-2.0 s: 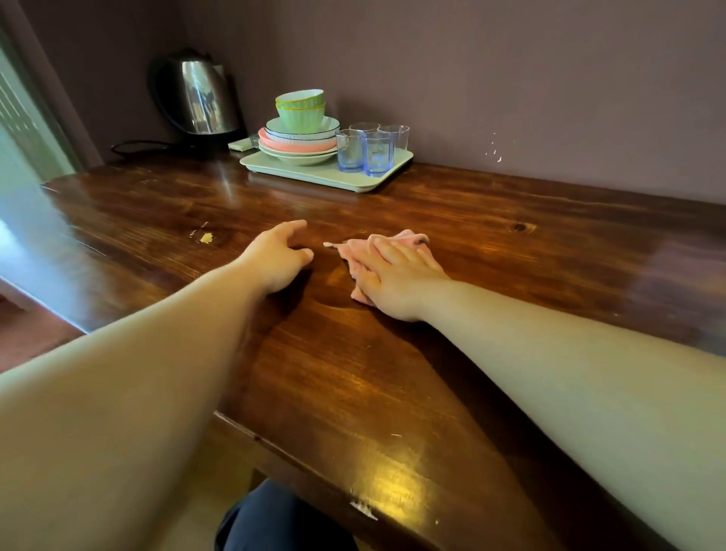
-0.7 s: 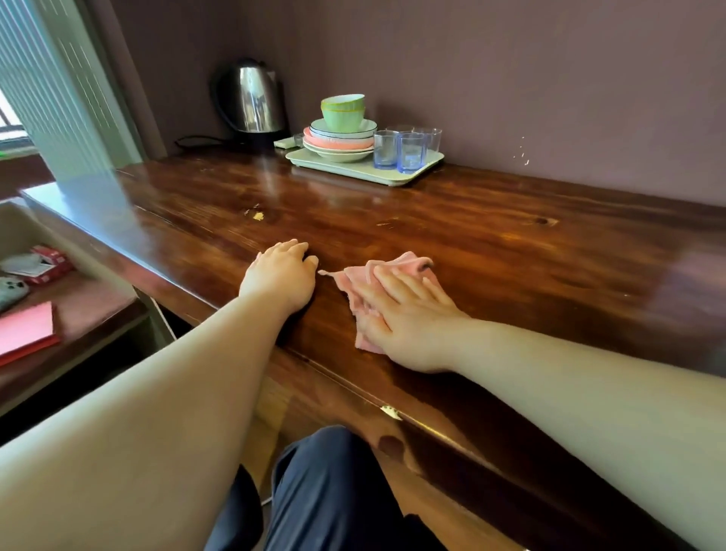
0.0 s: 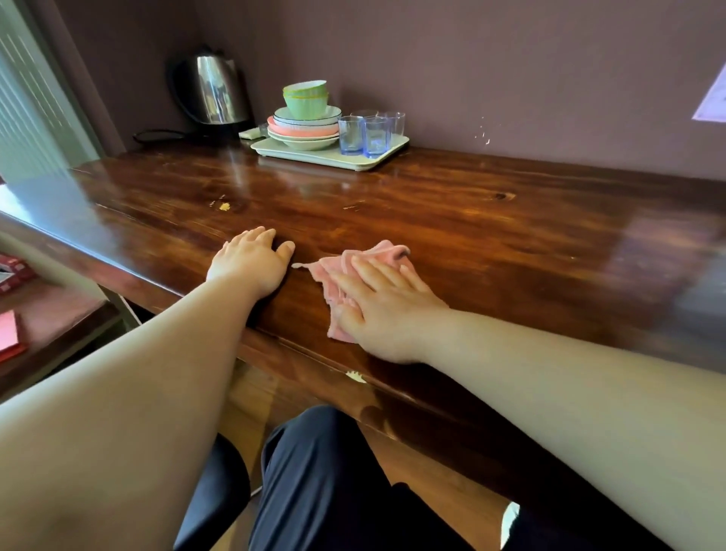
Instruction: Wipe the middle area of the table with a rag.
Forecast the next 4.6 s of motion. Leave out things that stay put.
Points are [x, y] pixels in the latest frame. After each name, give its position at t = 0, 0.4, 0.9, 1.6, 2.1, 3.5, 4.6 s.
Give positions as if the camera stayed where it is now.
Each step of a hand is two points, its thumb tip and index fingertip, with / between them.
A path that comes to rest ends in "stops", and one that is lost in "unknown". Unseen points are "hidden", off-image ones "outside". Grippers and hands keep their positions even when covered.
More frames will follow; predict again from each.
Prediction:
pink rag: [363, 284] [402, 285] [403, 306] [447, 293] [483, 248] [535, 222] [536, 177]
left hand: [290, 239]/[269, 225] [292, 240]/[269, 226] [328, 241]/[310, 226] [365, 229]/[345, 211] [411, 216]/[398, 196] [469, 214]/[430, 200] [537, 218]/[467, 193]
right hand: [341, 297]/[331, 260] [380, 299]/[367, 261] [387, 318]/[371, 275] [432, 297]/[416, 261] [466, 245]/[451, 219] [526, 221]/[509, 205] [537, 191]/[530, 176]

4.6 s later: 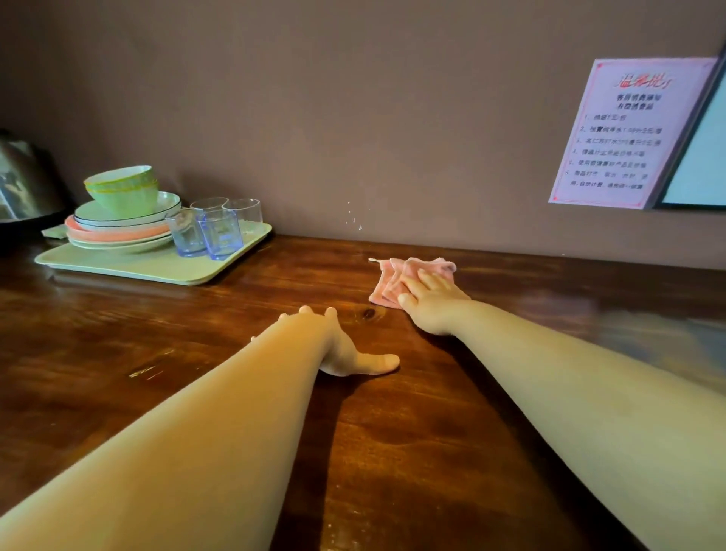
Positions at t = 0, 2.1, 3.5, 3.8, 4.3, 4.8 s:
pink rag: [411, 279] [494, 273] [560, 274] [567, 275] [587, 276] [589, 288]
right hand: [414, 299]/[405, 276] [485, 288]/[490, 269] [543, 278]/[549, 268] [554, 278]/[557, 268] [567, 278]/[574, 271] [574, 299]/[577, 288]

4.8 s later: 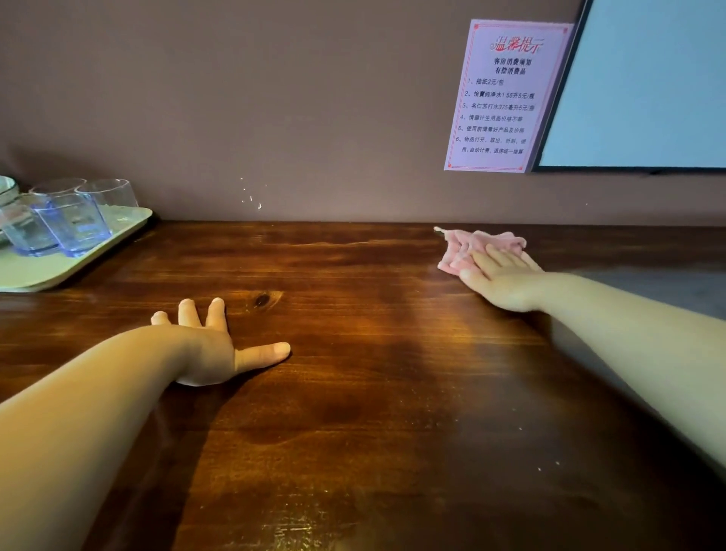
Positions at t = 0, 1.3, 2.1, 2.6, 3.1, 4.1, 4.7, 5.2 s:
pink rag: [479, 251] [457, 284] [433, 294] [411, 285] [392, 303] [387, 307] [429, 308] [452, 291]
left hand: [293, 343]/[222, 299] [282, 331]/[225, 294] stops
right hand: [465, 263]/[471, 252] [446, 283]/[433, 265] [416, 295]/[402, 271] [395, 276]/[387, 266] [367, 288]/[356, 276] [367, 289]/[358, 276] [414, 299]/[390, 292] [436, 273]/[422, 270]

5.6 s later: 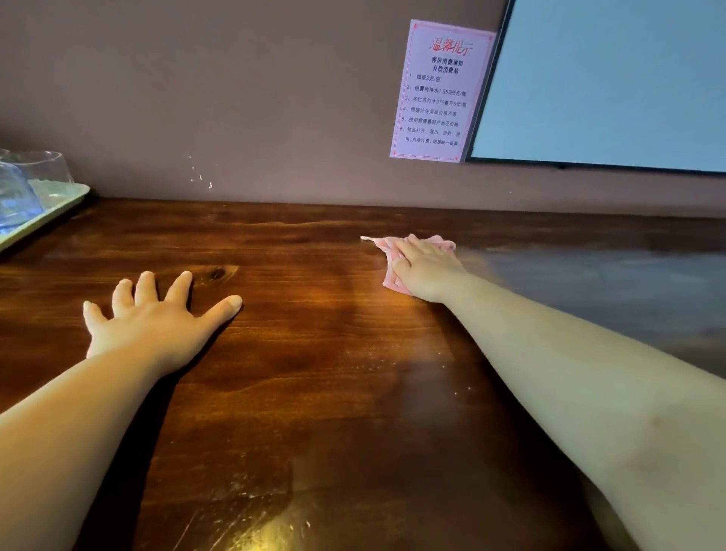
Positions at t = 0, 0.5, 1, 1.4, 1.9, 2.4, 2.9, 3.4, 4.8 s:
pink rag: [415, 261] [435, 269] [442, 290] [436, 303] [424, 291] [404, 308] [375, 327] [353, 324] [356, 398]
left hand: [238, 295]/[184, 268] [238, 296]/[185, 268] [237, 296]/[183, 267] [232, 292]/[204, 263] [253, 304]/[227, 284] [263, 328]/[237, 296] [262, 328]/[235, 296] [263, 325]/[233, 293] [248, 326]/[233, 297]
right hand: [402, 243]/[391, 241] [422, 259]/[416, 258] [426, 283]/[413, 265] [422, 293]/[404, 276] [414, 276]/[401, 267] [386, 291]/[379, 282] [353, 320]/[347, 296] [316, 325]/[325, 299] [330, 397]/[319, 349]

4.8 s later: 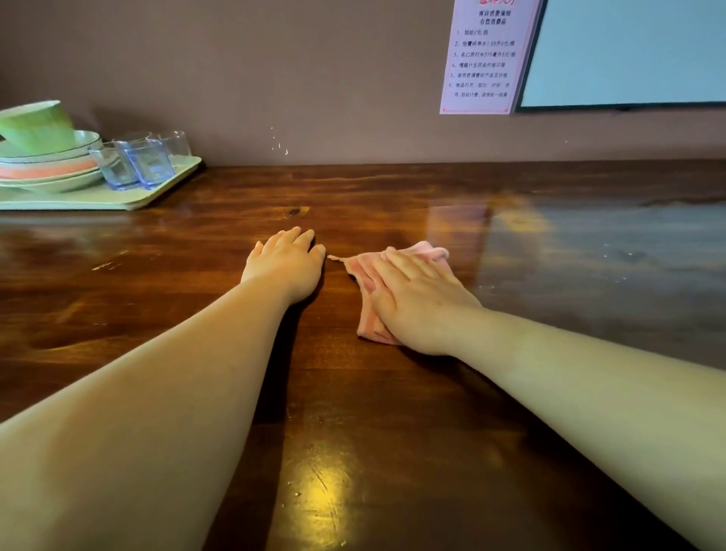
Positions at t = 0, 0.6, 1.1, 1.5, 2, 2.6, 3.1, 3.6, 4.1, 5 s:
pink rag: [399, 289] [435, 273] [462, 284] [477, 286] [494, 263] [511, 261] [527, 258] [529, 248] [523, 254] [464, 303]
left hand: [319, 242]/[308, 225] [339, 246]/[310, 227] [337, 247]/[309, 227] [337, 248]/[316, 227] [410, 245]/[381, 224] [410, 246]/[381, 227] [410, 246]/[381, 227] [410, 247]/[382, 227] [412, 247]/[383, 227] [318, 258]/[292, 240]
right hand: [378, 280]/[372, 255] [415, 262]/[406, 241] [447, 271]/[429, 249] [468, 270]/[443, 252] [482, 247]/[461, 238] [505, 249]/[489, 241] [518, 249]/[500, 235] [514, 235]/[500, 227] [509, 243]/[499, 226] [444, 292]/[424, 266]

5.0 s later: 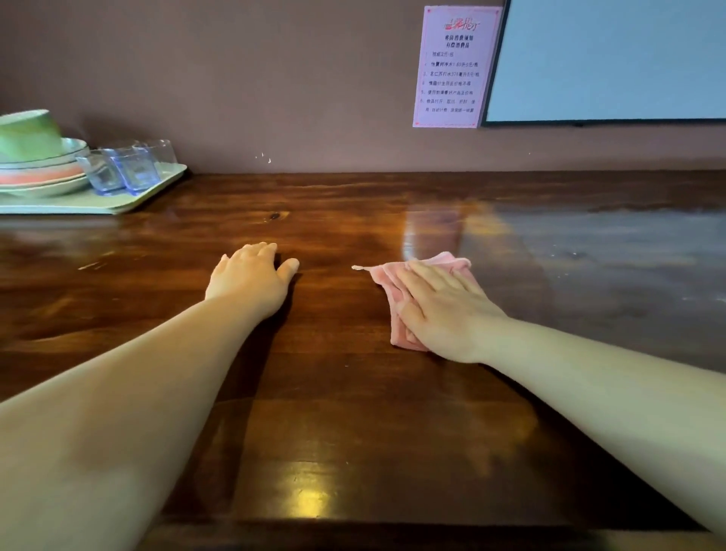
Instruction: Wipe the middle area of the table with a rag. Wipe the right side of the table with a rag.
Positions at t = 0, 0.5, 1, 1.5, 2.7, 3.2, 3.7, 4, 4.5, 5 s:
pink rag: [423, 295] [383, 272] [357, 266] [319, 295] [304, 329] [354, 311] [405, 347] [443, 324] [489, 329] [503, 325]
left hand: [294, 257]/[270, 241] [256, 263]/[233, 247] [256, 263]/[235, 246] [255, 263]/[233, 245] [223, 288]/[206, 273] [291, 280]/[275, 258] [345, 271]/[330, 247] [391, 276]/[376, 251] [504, 293]/[495, 274] [552, 317]/[553, 282]
right hand: [404, 285]/[389, 263] [362, 265]/[355, 245] [330, 257]/[326, 242] [291, 296]/[292, 267] [275, 327]/[272, 292] [333, 309]/[330, 271] [389, 344]/[369, 299] [423, 322]/[409, 281] [554, 271]/[534, 241] [604, 288]/[598, 269]

